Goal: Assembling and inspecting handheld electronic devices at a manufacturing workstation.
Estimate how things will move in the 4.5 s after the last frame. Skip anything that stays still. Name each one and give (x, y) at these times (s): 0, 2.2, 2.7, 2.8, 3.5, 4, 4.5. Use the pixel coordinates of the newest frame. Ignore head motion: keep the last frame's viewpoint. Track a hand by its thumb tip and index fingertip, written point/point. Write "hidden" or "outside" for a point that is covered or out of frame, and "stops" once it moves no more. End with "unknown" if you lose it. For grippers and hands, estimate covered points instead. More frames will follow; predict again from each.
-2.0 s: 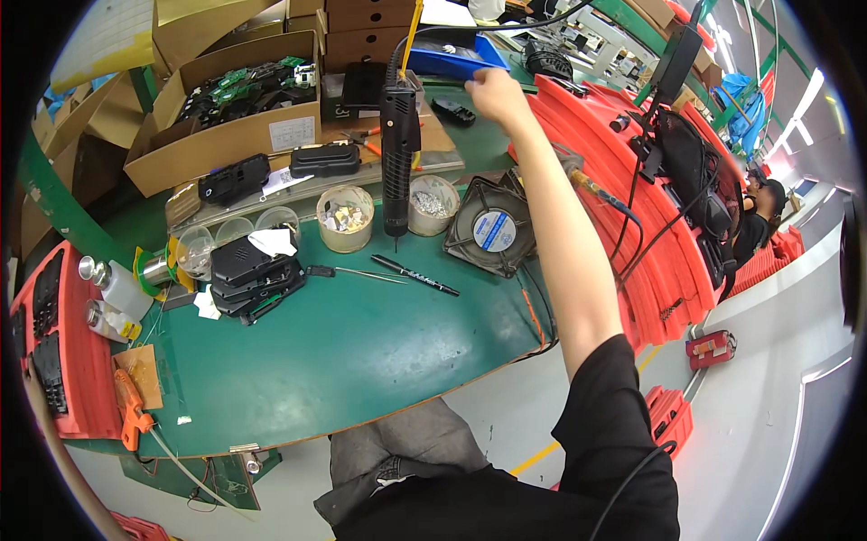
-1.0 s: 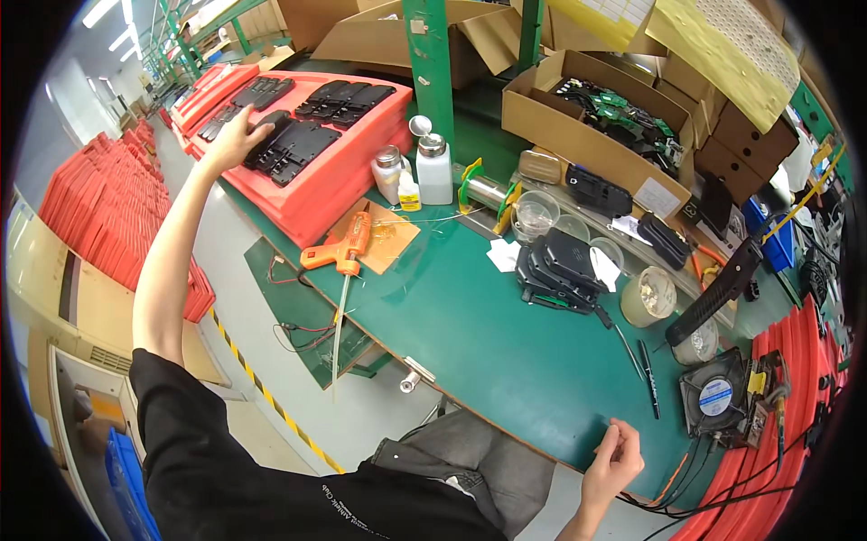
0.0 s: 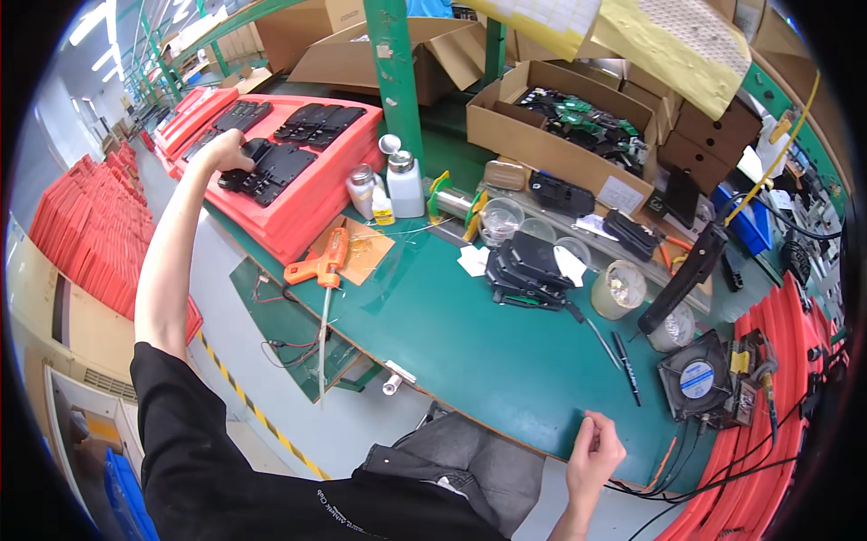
stack of black handheld devices: (249, 161) hidden hidden hidden (595, 454) (609, 440) (569, 447)
right hand: (590, 420)/(587, 419) (570, 412)/(574, 415) (568, 410)/(573, 411) (572, 409)/(578, 405) (512, 388)/(548, 348) (560, 379)/(574, 357) (615, 433)/(607, 397)

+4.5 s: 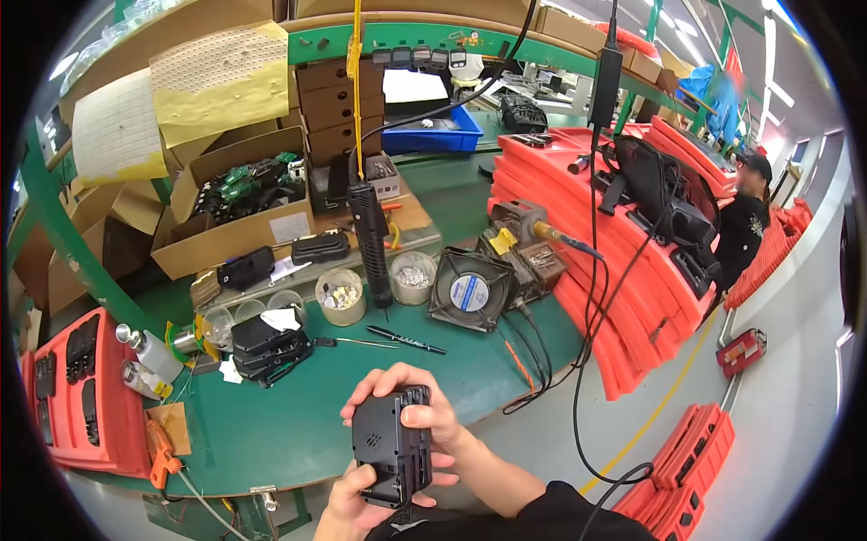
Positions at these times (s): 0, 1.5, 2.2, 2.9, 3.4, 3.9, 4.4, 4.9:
stack of black handheld devices: (392, 445) (360, 393) (353, 405) (361, 397) (346, 399) (355, 387) (335, 389) (324, 399)
left hand: (364, 464)/(422, 435) (394, 455)/(332, 375) (409, 458)/(367, 389) (413, 445)/(364, 382) (399, 442)/(355, 390) (401, 449)/(359, 389) (358, 413)/(305, 375) (313, 385)/(306, 375)
right hand: (404, 410)/(372, 391) (353, 430)/(357, 339) (359, 452)/(356, 349) (358, 444)/(354, 348) (353, 442)/(347, 379) (360, 434)/(355, 388) (350, 415)/(353, 362) (345, 425)/(347, 357)

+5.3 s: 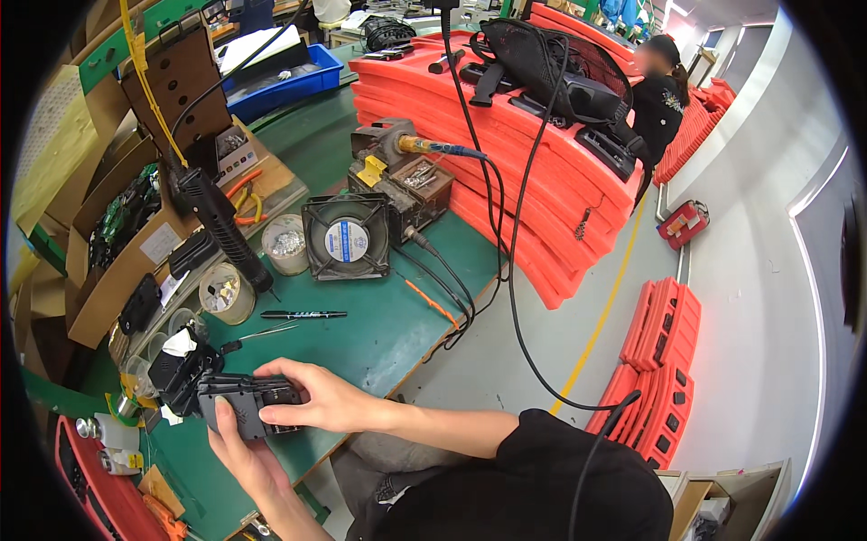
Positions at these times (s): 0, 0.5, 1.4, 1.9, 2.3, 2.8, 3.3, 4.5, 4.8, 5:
stack of black handheld devices: (249, 406) (264, 378) (253, 403) (269, 400) (254, 398) (264, 217) (300, 111) stops
left hand: (215, 405)/(217, 391) (254, 400)/(256, 389) (273, 390)/(246, 386) (253, 401)/(250, 383) (247, 386)/(247, 376) (231, 425)/(231, 384) (293, 463)/(254, 446) (300, 454)/(258, 443) (298, 455)/(259, 445) (293, 456)/(259, 447)
right hand: (267, 416)/(257, 376) (277, 409)/(276, 348) (300, 431)/(272, 373) (296, 405)/(283, 378) (302, 428)/(244, 344) (290, 273)/(289, 204) (296, 134)/(313, 109) (302, 135)/(312, 115) stops

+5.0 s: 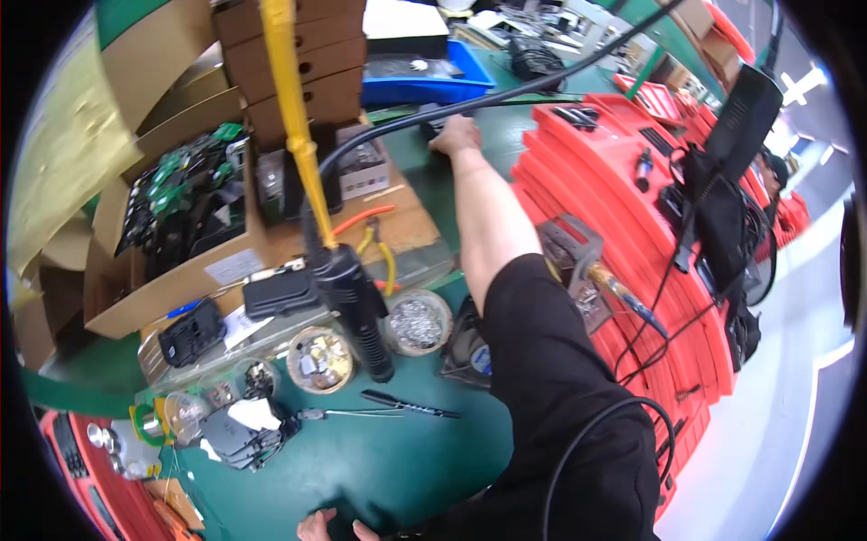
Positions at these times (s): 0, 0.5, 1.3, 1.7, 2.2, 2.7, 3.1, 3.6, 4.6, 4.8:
stack of black handheld devices: (436, 124) (421, 127) (448, 131) (443, 141) (493, 126) (318, 499) (322, 505) (247, 521) hidden hidden
left hand: (356, 519)/(322, 508) (354, 506)/(328, 493) (349, 517)/(318, 509) (361, 519)/(337, 508) (359, 511)/(348, 507) (349, 509)/(310, 472) (320, 521)/(305, 484) (258, 525)/(231, 495) unknown
right hand: (433, 145)/(452, 129) (424, 152)/(437, 135) (438, 155)/(455, 138) (448, 168)/(467, 146) (480, 163)/(521, 154) (367, 505)/(350, 484) (350, 517)/(331, 474) outside/(266, 514) (365, 486)/(354, 475) (363, 483)/(353, 474)

